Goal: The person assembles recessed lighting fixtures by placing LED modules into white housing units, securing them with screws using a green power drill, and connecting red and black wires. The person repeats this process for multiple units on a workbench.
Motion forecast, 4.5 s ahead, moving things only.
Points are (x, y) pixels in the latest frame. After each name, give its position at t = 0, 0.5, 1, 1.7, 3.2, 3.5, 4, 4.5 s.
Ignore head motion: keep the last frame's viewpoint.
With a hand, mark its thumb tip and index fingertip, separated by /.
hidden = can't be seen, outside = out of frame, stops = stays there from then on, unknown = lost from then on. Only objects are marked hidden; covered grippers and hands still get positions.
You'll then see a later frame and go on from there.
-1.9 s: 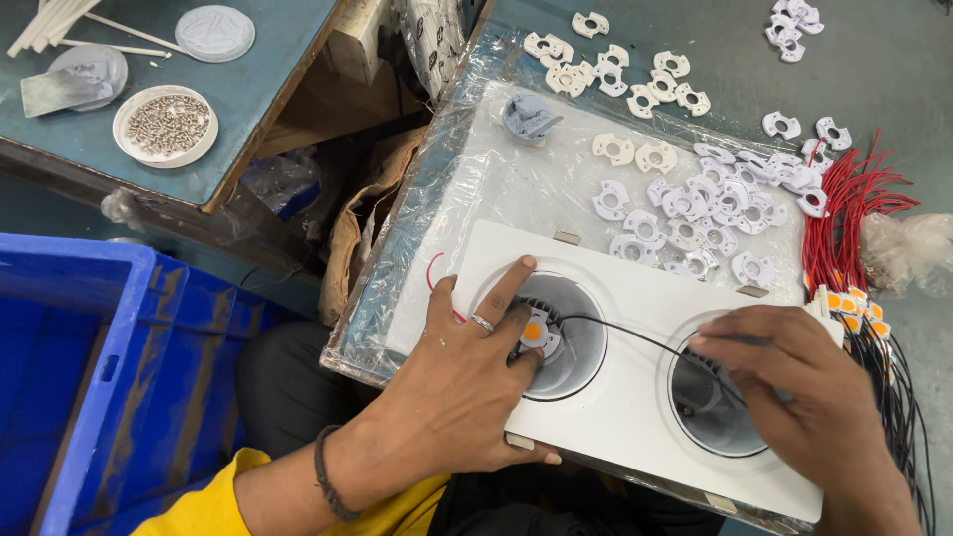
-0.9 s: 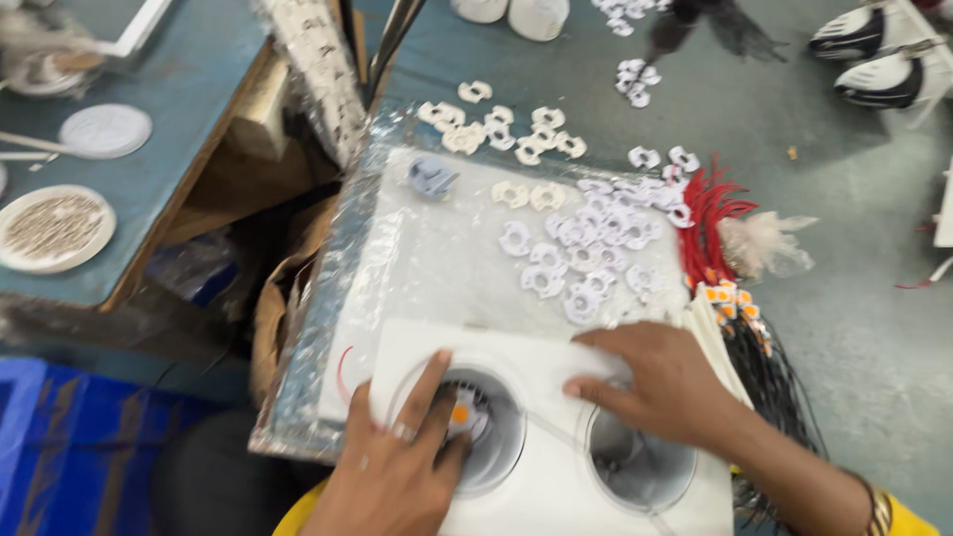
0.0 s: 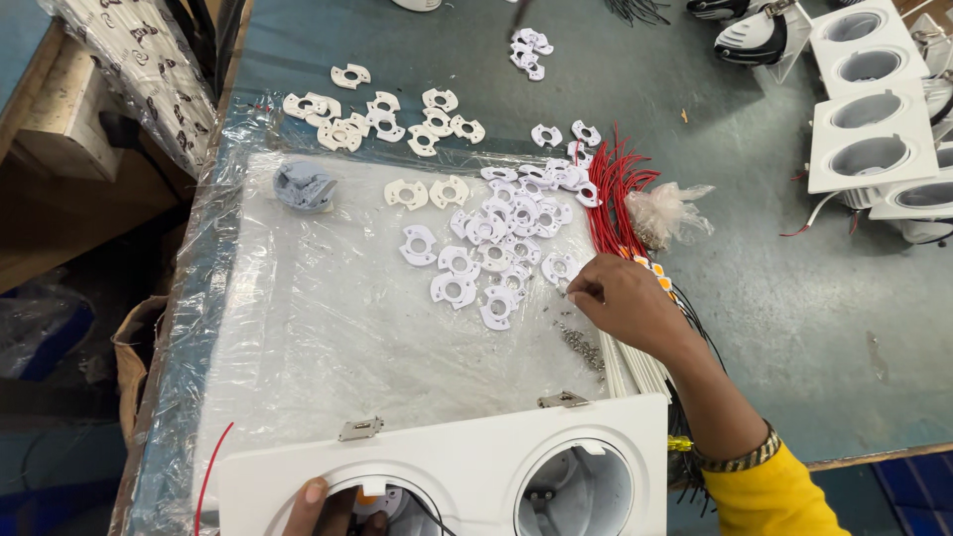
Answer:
white twin-socket light housing: (479, 499) (472, 462) (436, 478) (425, 478) (432, 468) (431, 485) (443, 468) (450, 461)
green electric screwdriver: hidden hidden hidden (317, 23) (317, 23) outside (578, 78) (531, 372)
LED module with white holder and wires: (368, 496) (359, 461) (331, 476) (337, 472) (347, 473) (329, 480) (342, 466) (345, 464)
left hand: (345, 469)/(344, 441) outside/(352, 498) outside/(312, 529) outside/(338, 518) outside/(330, 528) outside outside/(321, 527) outside/(335, 495)
right hand: (574, 301)/(575, 296) (584, 299)/(582, 276) (392, 477)/(390, 466) (381, 469)/(373, 460) (506, 100)/(506, 60) outside outside (727, 416)/(482, 393)

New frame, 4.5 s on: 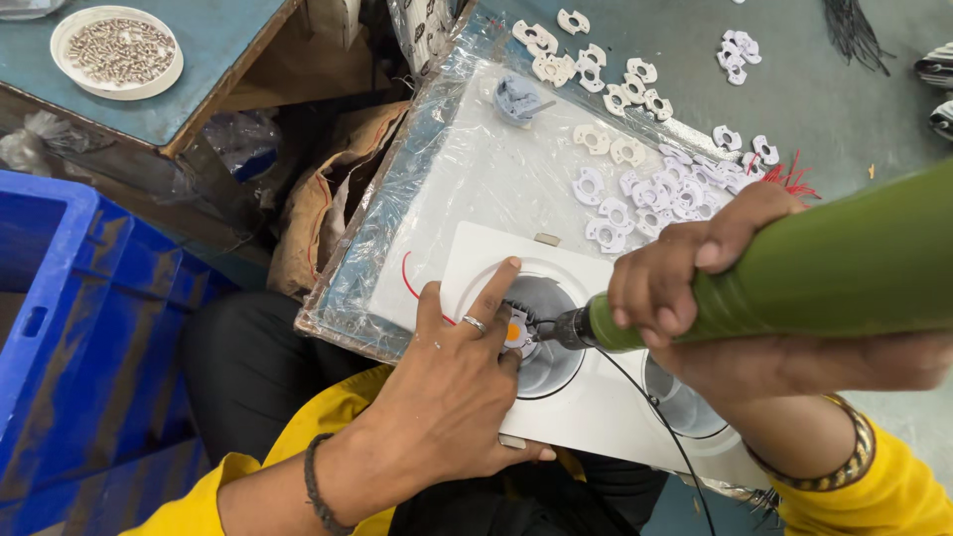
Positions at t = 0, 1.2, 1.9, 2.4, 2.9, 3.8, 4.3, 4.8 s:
white twin-socket light housing: (610, 357) (614, 364) (561, 434) (543, 450) (620, 362) (589, 363) (598, 371) (589, 360)
green electric screwdriver: (789, 272) (776, 303) outside stops
LED module with white holder and wires: (514, 332) (514, 334) (478, 375) (455, 399) (511, 331) stops
left hand: (548, 456)/(495, 354) (543, 461)/(491, 368) (450, 399)/(467, 390) (431, 402)/(440, 375) (517, 361)/(518, 300) (473, 309)/(494, 274) (473, 314)/(494, 278) (479, 309)/(496, 268)
right hand: outside/(719, 285) (835, 413)/(642, 290) (702, 289)/(700, 286) (688, 311)/(686, 304) (785, 273)/(782, 257) (763, 57)/(768, 31) outside (912, 253)/(636, 237)

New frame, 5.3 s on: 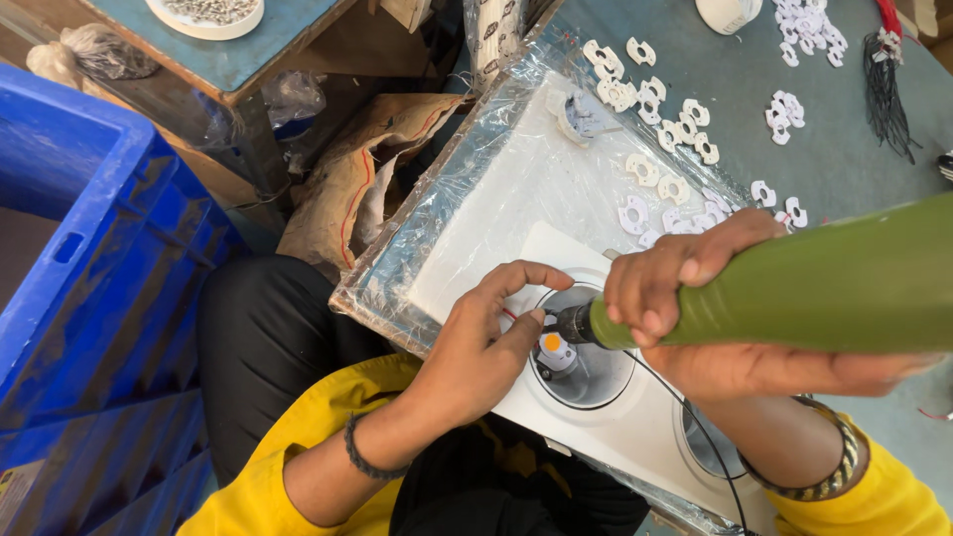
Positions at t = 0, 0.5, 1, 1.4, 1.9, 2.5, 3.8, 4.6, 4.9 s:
white twin-socket light housing: (652, 387) (657, 387) (669, 401) (607, 365) (573, 379) stops
LED module with white holder and wires: (552, 342) (552, 342) (552, 342) (511, 313) hidden hidden hidden hidden hidden
LED chip with red and black wires: hidden hidden hidden hidden hidden (782, 381) (758, 340) (744, 315) (733, 316)
white plastic LED holder ring: hidden hidden hidden hidden hidden hidden (764, 302) (758, 314) (745, 313)
left hand: (540, 321)/(564, 289) (539, 325)/(564, 296) (552, 346)/(564, 300) (528, 308)/(528, 234) (807, 318)/(881, 257) (782, 332)/(805, 297) (759, 336)/(751, 329) (748, 316)/(721, 301) (735, 315)/(716, 301)
right hand: (949, 370)/(701, 282) (939, 361)/(691, 281) (866, 396)/(910, 348) (711, 401)/(759, 341) (728, 394)/(755, 342) (789, 388)/(799, 395) (763, 295)/(760, 295) (759, 327)/(751, 301) (754, 328)/(739, 299)

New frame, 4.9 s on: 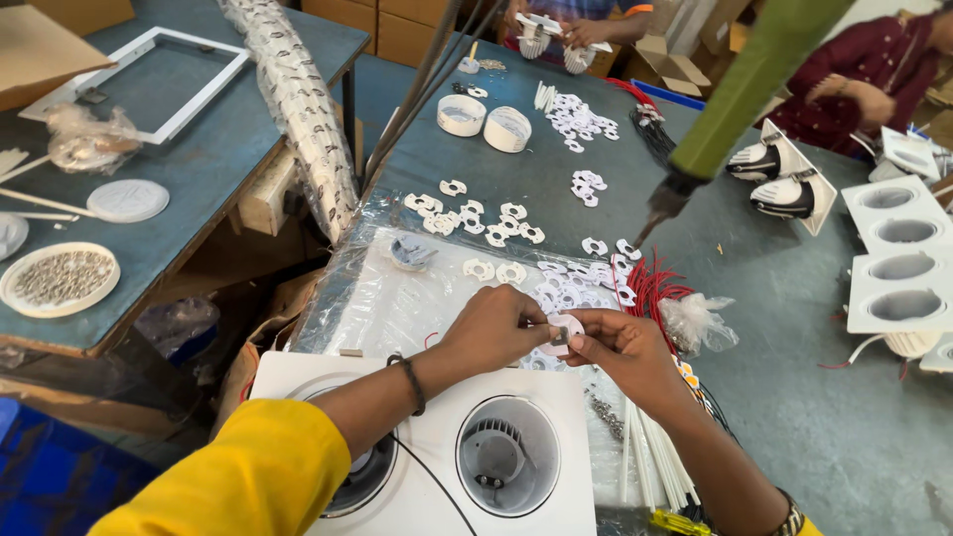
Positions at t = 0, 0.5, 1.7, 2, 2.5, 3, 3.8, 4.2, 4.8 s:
LED chip with red and black wires: (558, 335) hidden hidden hidden hidden (547, 336) (546, 336) (546, 336) (539, 330)
white plastic LED holder ring: (566, 329) hidden hidden hidden hidden (545, 345) (543, 345) (543, 343) (540, 338)
thin paste applicator stick: (426, 253) (438, 249) (423, 252) (415, 252) (445, 231) (587, 316) (562, 335) stops
left hand: (551, 335)/(541, 329) (536, 346)/(526, 335) (531, 359)/(524, 350) (533, 353)/(527, 343) (542, 350)/(521, 344) (534, 334)/(535, 343) (530, 334)/(532, 341) (534, 332)/(535, 339) (527, 328)/(527, 338)
right hand: (578, 338)/(564, 319) (451, 265)/(443, 242) (434, 252)/(439, 258) (432, 254)/(431, 252) (462, 230)/(460, 232) (612, 321)/(603, 313) (582, 346)/(574, 333) (585, 340)/(572, 327) (579, 336)/(577, 326)

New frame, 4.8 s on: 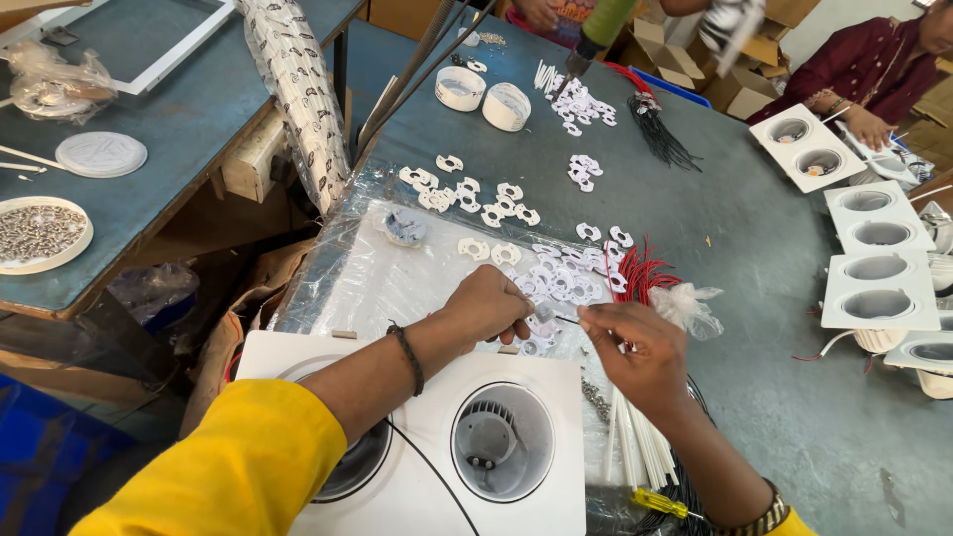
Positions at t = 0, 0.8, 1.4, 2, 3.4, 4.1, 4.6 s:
LED chip with red and black wires: (542, 313) (546, 308) (543, 318) (555, 288) (538, 382) (534, 414) (520, 399)
white plastic LED holder ring: (542, 320) (546, 317) (552, 303) (558, 287) (538, 381) (534, 416) (523, 404)
thin paste applicator stick: (567, 319) (571, 319) (419, 216) (417, 230) hidden hidden hidden
left hand: (529, 309)/(528, 320) (529, 305)/(531, 315) (533, 313)/(522, 314) (547, 299)/(540, 298) (519, 393)/(524, 380) (552, 529)/(475, 431) (565, 531)/(513, 416)
right hand: (585, 321)/(583, 310) (593, 321)/(587, 314) (431, 215)/(433, 212) (566, 385)/(551, 393) (561, 386)/(546, 376) (559, 415)/(547, 410) (562, 422)/(561, 418)

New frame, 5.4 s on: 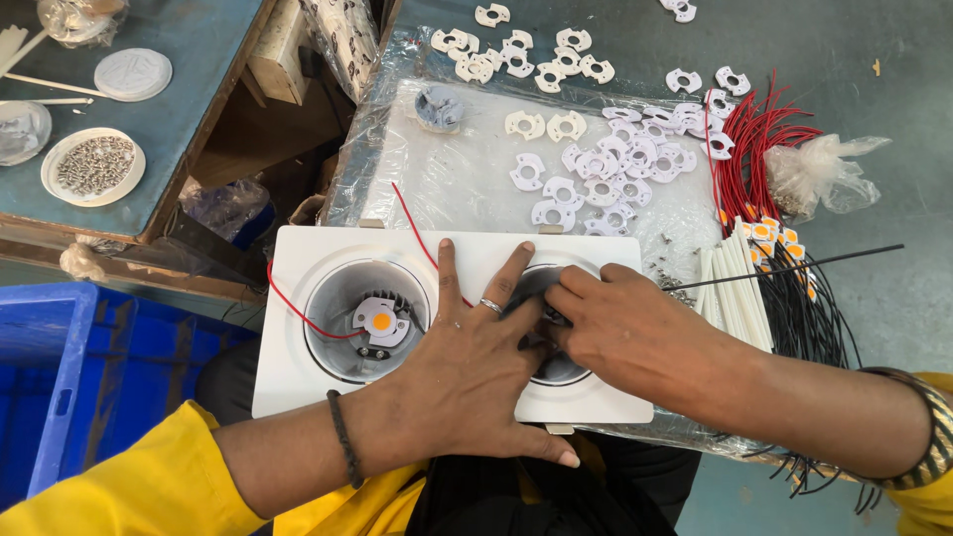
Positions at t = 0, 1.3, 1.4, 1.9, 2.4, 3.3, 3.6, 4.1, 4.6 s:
LED chip with red and black wires: (539, 331) (539, 323) (540, 325) (538, 323) (541, 329) (532, 318) (529, 316) (519, 324) (527, 321)
white plastic LED holder ring: hidden (548, 326) (549, 327) (547, 325) (550, 333) (540, 321) (538, 319) (528, 328) (535, 324)
left hand: (568, 469)/(525, 351) (569, 470)/(528, 343) (574, 473)/(533, 339) (569, 469)/(528, 341) (570, 469)/(537, 342) (561, 450)/(525, 333) (556, 450)/(515, 335) (549, 458)/(519, 339) (555, 453)/(517, 337)
right hand: (589, 352)/(576, 337) (772, 323)/(751, 305) (771, 329)/(752, 308) (774, 326)/(761, 311) (769, 293)/(766, 274) (687, 275)/(694, 267) (766, 261)/(778, 244) (676, 271)/(677, 261) (695, 271)/(698, 258)

